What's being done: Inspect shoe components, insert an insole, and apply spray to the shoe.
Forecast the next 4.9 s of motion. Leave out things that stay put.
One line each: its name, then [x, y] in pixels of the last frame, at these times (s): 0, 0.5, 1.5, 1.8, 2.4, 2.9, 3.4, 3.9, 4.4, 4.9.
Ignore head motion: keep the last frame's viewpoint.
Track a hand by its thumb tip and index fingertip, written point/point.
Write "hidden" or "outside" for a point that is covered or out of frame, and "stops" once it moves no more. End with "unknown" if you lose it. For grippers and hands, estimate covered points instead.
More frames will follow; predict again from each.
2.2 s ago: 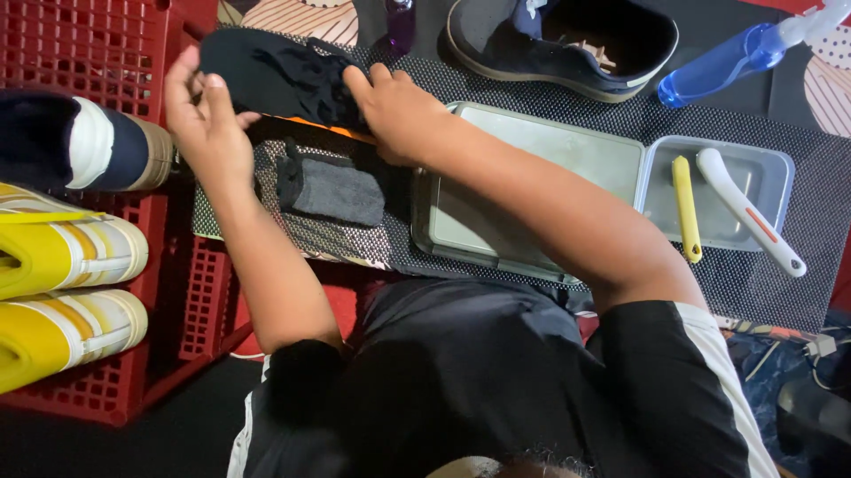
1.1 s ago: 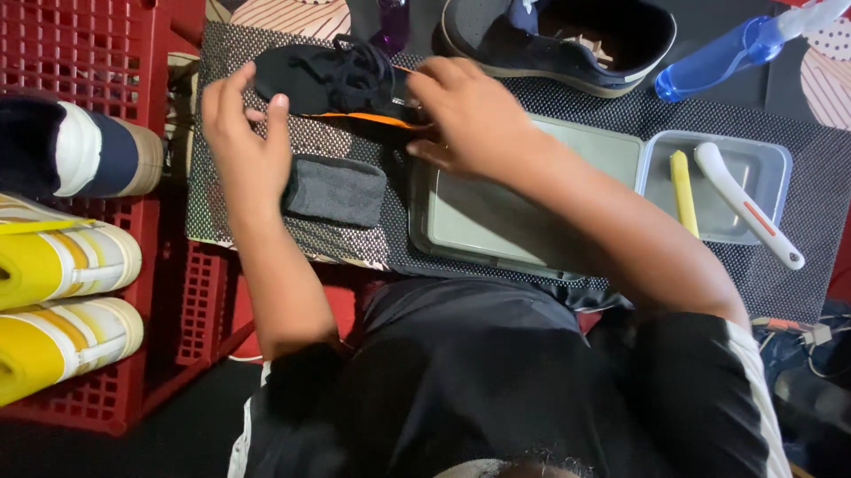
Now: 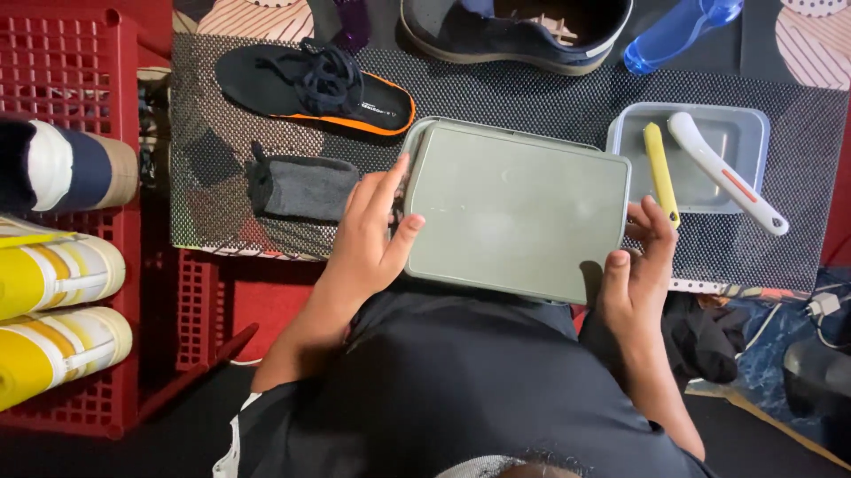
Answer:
black and orange insoles with bundled laces: [315, 88] [315, 88] [315, 88] [315, 88] [317, 93] [335, 92] [355, 91] stops
gray-green plastic tub: [516, 210] [529, 155] [521, 179] [518, 181] [521, 180] [512, 168] [508, 158] [509, 156] stops
left hand: [418, 219]/[403, 159] [385, 231]/[382, 164] [383, 176]/[375, 164] [309, 125]/[310, 37] [313, 139]/[310, 52] [320, 138]/[314, 47] [339, 140]/[344, 53] [350, 130]/[343, 62] [345, 139]/[351, 59] [343, 154]/[293, 79]
right hand: [623, 255]/[652, 202] [647, 261]/[675, 195] [614, 255]/[650, 247] [611, 251]/[647, 240] [617, 246]/[645, 234] [608, 234]/[629, 218] [605, 227]/[618, 208] [606, 229]/[620, 210] [603, 225]/[622, 207] [667, 226]/[683, 209]

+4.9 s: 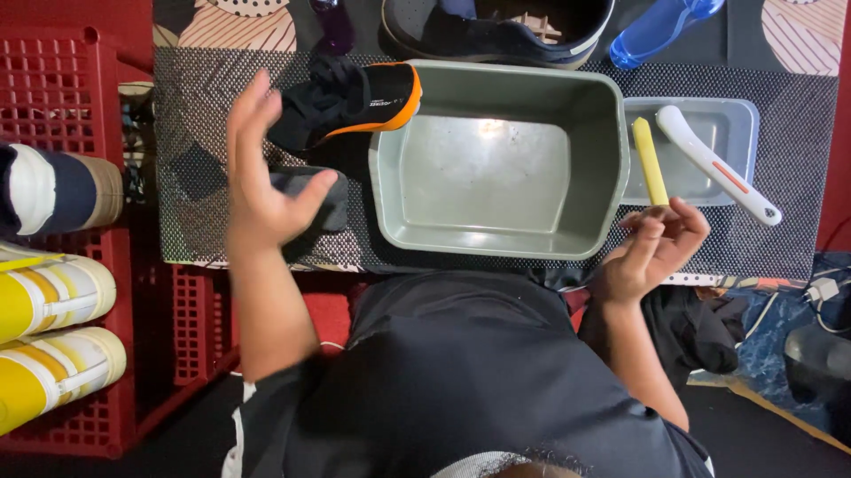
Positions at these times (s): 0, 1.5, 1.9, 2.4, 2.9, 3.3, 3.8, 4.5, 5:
gray-green plastic tub: [499, 159] [487, 159] [481, 162] [481, 165] [487, 166] [496, 168] [504, 171] stops
navy sneaker with tan sole: [499, 28] [592, 10] [596, 99] [554, 118] [534, 123] [530, 126] [520, 122] [529, 123] [527, 125]
left hand: [331, 168]/[276, 97] [429, 238]/[385, 194] [430, 239]/[374, 189] [431, 246]/[384, 192] [431, 244]/[386, 191] [432, 243]/[388, 196] [411, 257]/[389, 233] [470, 161]/[474, 151] [475, 167]/[482, 140]
right hand: [660, 226]/[674, 208] outside [611, 143]/[625, 128] [551, 168]/[579, 134] [525, 192]/[584, 124] [515, 209]/[560, 144] [529, 186]/[572, 159] [582, 142]/[604, 106] [548, 128]/[550, 106]

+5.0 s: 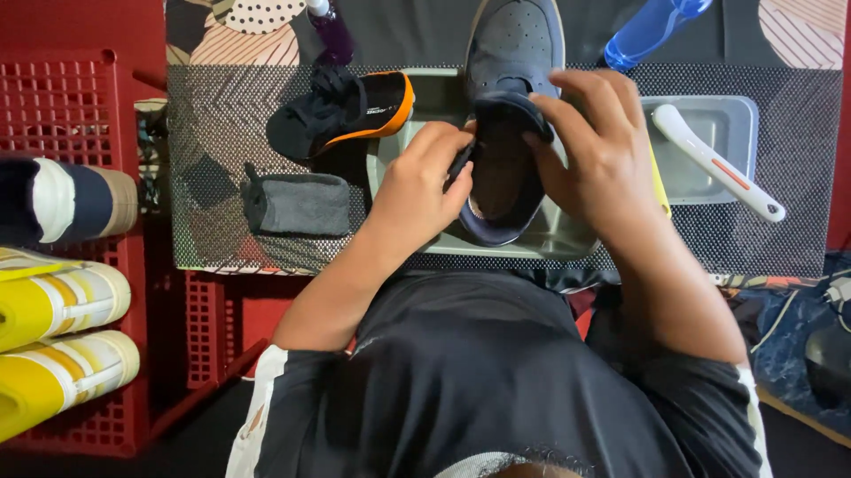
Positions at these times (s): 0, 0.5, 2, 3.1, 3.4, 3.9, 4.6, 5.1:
left hand: [465, 164]/[470, 136] [467, 161]/[493, 140] [516, 61]/outside [516, 65]/outside [518, 61]/outside [519, 61]/[516, 52] [518, 65]/[518, 57] [517, 65]/[514, 62]
right hand: [531, 122]/[532, 100] outside/[611, 21] [570, 55]/[580, 93] [556, 53]/[580, 93] [559, 55]/[581, 95] [560, 59]/[575, 94] [562, 64]/[573, 93] [565, 64]/[562, 77]

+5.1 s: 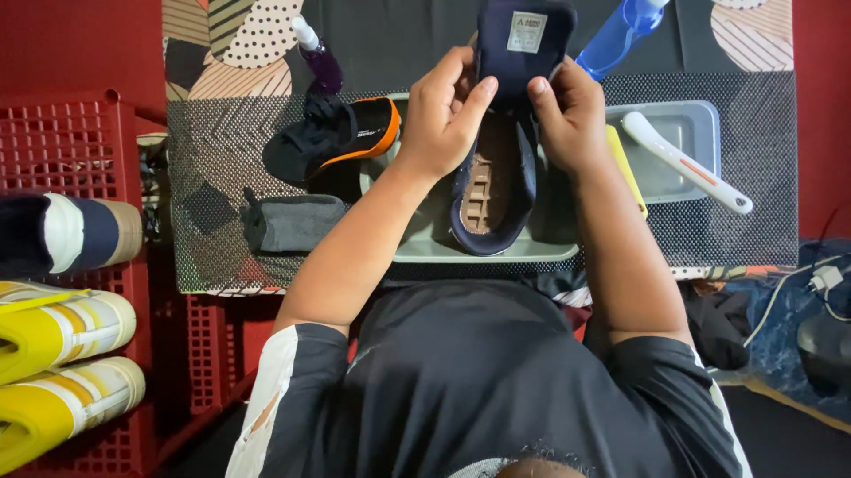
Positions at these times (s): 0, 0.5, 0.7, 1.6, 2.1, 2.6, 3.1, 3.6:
blue spray bottle: [621, 36] [621, 36] [621, 36] [621, 36] [621, 36] [589, 83] [538, 156] [502, 122]
left hand: [492, 82]/[489, 79] [486, 80]/[480, 70] [485, 79]/[480, 60] [492, 71]/[474, 88] [478, 67]/[458, 98] [472, 69]/[455, 99] [459, 69]/[449, 100] [460, 69]/[450, 99]
right hand: [537, 78]/[535, 90] [545, 75]/[549, 97] [548, 76]/[551, 95] [548, 72]/[555, 76] unknown

